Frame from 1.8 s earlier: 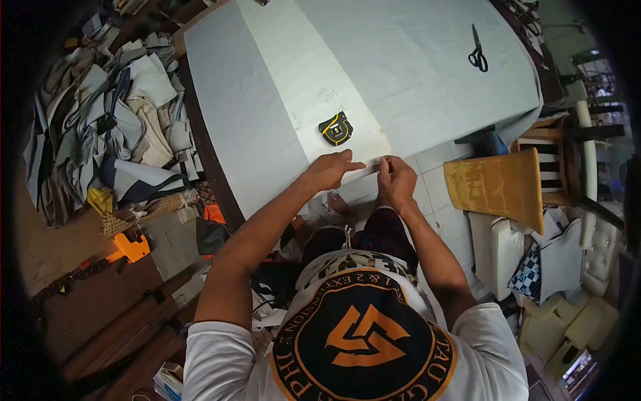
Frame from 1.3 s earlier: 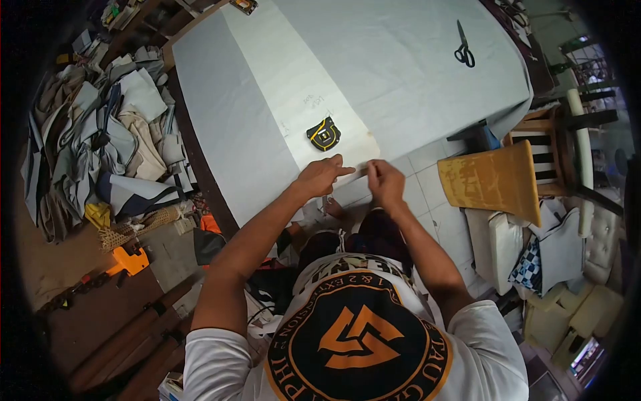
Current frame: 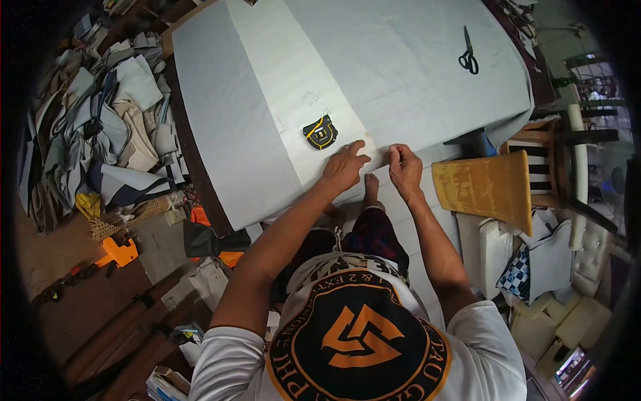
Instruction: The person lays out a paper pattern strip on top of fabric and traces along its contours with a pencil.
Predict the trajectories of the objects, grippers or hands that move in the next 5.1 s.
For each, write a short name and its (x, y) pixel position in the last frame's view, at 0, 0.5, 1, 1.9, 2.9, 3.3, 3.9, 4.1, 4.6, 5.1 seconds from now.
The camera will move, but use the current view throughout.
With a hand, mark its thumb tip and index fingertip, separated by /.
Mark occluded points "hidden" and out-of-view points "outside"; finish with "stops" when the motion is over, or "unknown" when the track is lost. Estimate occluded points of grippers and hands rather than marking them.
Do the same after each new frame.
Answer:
yellow pencil: (387, 152) (371, 127) (368, 128) (379, 149) (371, 108) (342, 70) (336, 74) (337, 76) (355, 105) (366, 129)
left hand: (358, 167)/(371, 158) (366, 163)/(373, 146) (366, 163)/(373, 147) (365, 164)/(374, 148) (362, 140)/(360, 130) (354, 124)/(331, 92) (355, 130)/(332, 94) stops
right hand: (392, 147)/(391, 148) (379, 129)/(376, 125) (375, 130)/(373, 127) (384, 151)/(382, 149) (381, 107)/(377, 104) (347, 70)/(344, 70) (343, 73)/(340, 73) (343, 75)/(339, 74) (355, 100)/(355, 100) (373, 129)/(373, 129)

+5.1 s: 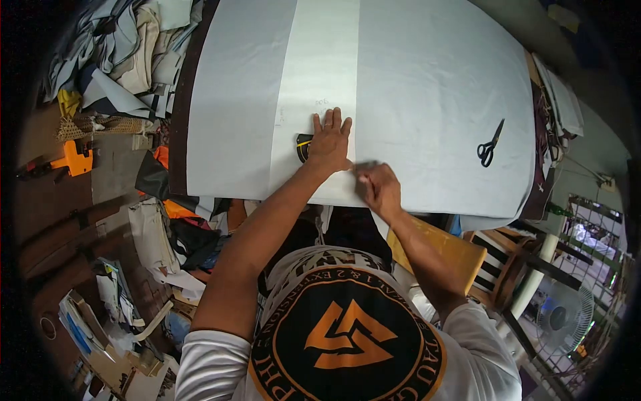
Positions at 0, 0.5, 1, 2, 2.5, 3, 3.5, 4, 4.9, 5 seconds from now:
yellow pencil: (358, 173) (363, 95) (363, 100) (366, 28) (365, 58) (367, 9) outside (367, 15) outside outside
left hand: (349, 164)/(347, 119) (351, 162)/(348, 117) (347, 96)/(349, 79) (346, 93)/(354, 69) (350, 43)/(356, 26) (353, 42)/(358, 25) (353, 41)/(357, 26) outside stops
right hand: (364, 177)/(364, 176) (366, 96)/(367, 101) (365, 104)/(365, 101) (366, 30)/(367, 34) (367, 59)/(367, 59) (370, 9)/(371, 12) outside/(369, 2) (367, 19)/(367, 16) outside/(371, 0) outside

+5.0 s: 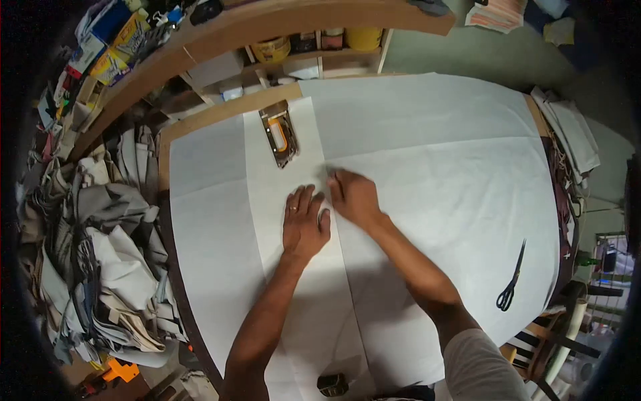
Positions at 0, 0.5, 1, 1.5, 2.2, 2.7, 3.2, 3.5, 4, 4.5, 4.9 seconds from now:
yellow pencil: (332, 174) (317, 111) (320, 126) (316, 93) (315, 97) (323, 112) (316, 152) (318, 153) (309, 117) (250, 104) (250, 106)
metal and orange staple gun: (279, 133) (279, 133) (279, 133) (279, 133) (279, 133) (279, 133) (287, 140) (287, 158) stops
left hand: (325, 211)/(319, 195) (309, 152)/(302, 139) (309, 136)/(303, 117) (310, 137)/(303, 116) (310, 136)/(303, 115) (305, 135)/(303, 113) (294, 129)/(280, 104) (293, 131)/(276, 115) (302, 128)/(276, 112) (292, 130)/(263, 112) (293, 132)/(262, 110)
right hand: (331, 181)/(335, 181) (319, 110)/(321, 112) (322, 128)/(324, 128) (316, 92)/(317, 94) (318, 97)/(317, 95) (325, 111)/(324, 111) (320, 165)/(318, 155) (322, 166)/(320, 155) (321, 113)/(315, 114) (251, 97)/(252, 98) (250, 100)/(250, 101)

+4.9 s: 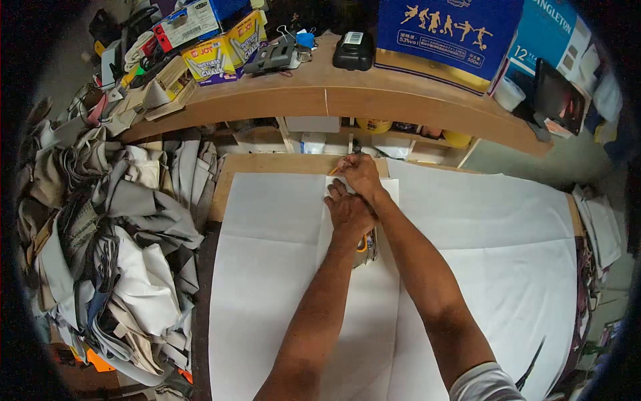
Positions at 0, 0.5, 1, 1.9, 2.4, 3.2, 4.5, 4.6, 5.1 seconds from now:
yellow pencil: (337, 169) (339, 170) (357, 170) (384, 173) (393, 173) (405, 172) (413, 218) (410, 228) (410, 231)
metal and orange staple gun: (366, 243) (366, 243) (366, 243) (366, 243) (366, 243) (366, 243) (366, 243) (363, 220) (375, 216)
left hand: (376, 212)/(350, 179) (379, 211)/(356, 185) (383, 207)/(358, 185) (395, 210)/(368, 183) (399, 209)/(372, 184) (396, 207)/(388, 187) (389, 267)/(367, 215) (383, 277)/(368, 220) (380, 258)/(376, 203)
right hand: (339, 164)/(337, 164) (342, 162)/(343, 164) (358, 164)/(358, 165) (384, 167)/(383, 169) (393, 170)/(394, 170) (406, 172)/(406, 170) (426, 225)/(420, 220) (423, 236)/(417, 230) (423, 241)/(417, 234)

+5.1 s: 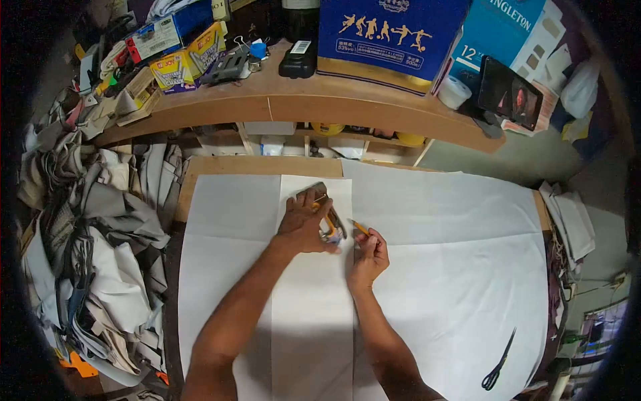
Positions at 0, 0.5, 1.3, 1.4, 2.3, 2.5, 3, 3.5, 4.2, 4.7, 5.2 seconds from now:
yellow pencil: (361, 228) (368, 227) (361, 225) (353, 216) (276, 175) (277, 176) (276, 179) (274, 182) (276, 188) (274, 197) (269, 214)
metal and orange staple gun: (327, 214) (330, 195) stops
left hand: (333, 254)/(328, 201) (352, 200)/(313, 181) (336, 205)/(310, 185) (336, 204)/(307, 185) (323, 174)/(294, 165) (321, 175)/(293, 163) (322, 173)/(302, 161) (322, 177)/(305, 168) (323, 226)/(291, 206) (316, 230)/(287, 211) (318, 227)/(290, 205)
right hand: (374, 236)/(369, 230) (379, 238)/(375, 229) (377, 231)/(370, 226) (365, 216)/(362, 211) (279, 168)/(281, 169) (281, 170)/(281, 169) (278, 173)/(277, 171) (275, 176)/(275, 177) (278, 185)/(278, 185) (279, 195)/(278, 194) (271, 209)/(271, 207)

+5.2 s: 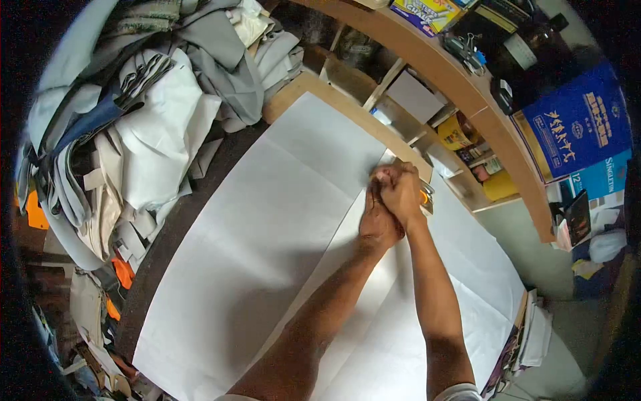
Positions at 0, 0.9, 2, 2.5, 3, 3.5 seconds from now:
yellow pencil: (378, 175) (373, 185) (341, 232) (325, 265) (315, 279) (320, 281)
left hand: (405, 213)/(397, 180) (395, 215)/(386, 191) (375, 263)/(368, 229) (360, 248)/(361, 228) (364, 254)/(359, 234) (334, 338)/(319, 309)
right hand: (385, 173)/(383, 171) (380, 186)/(380, 182) (350, 235)/(346, 234) (330, 266)/(332, 259) (319, 284)/(320, 279) (327, 285)/(324, 278)

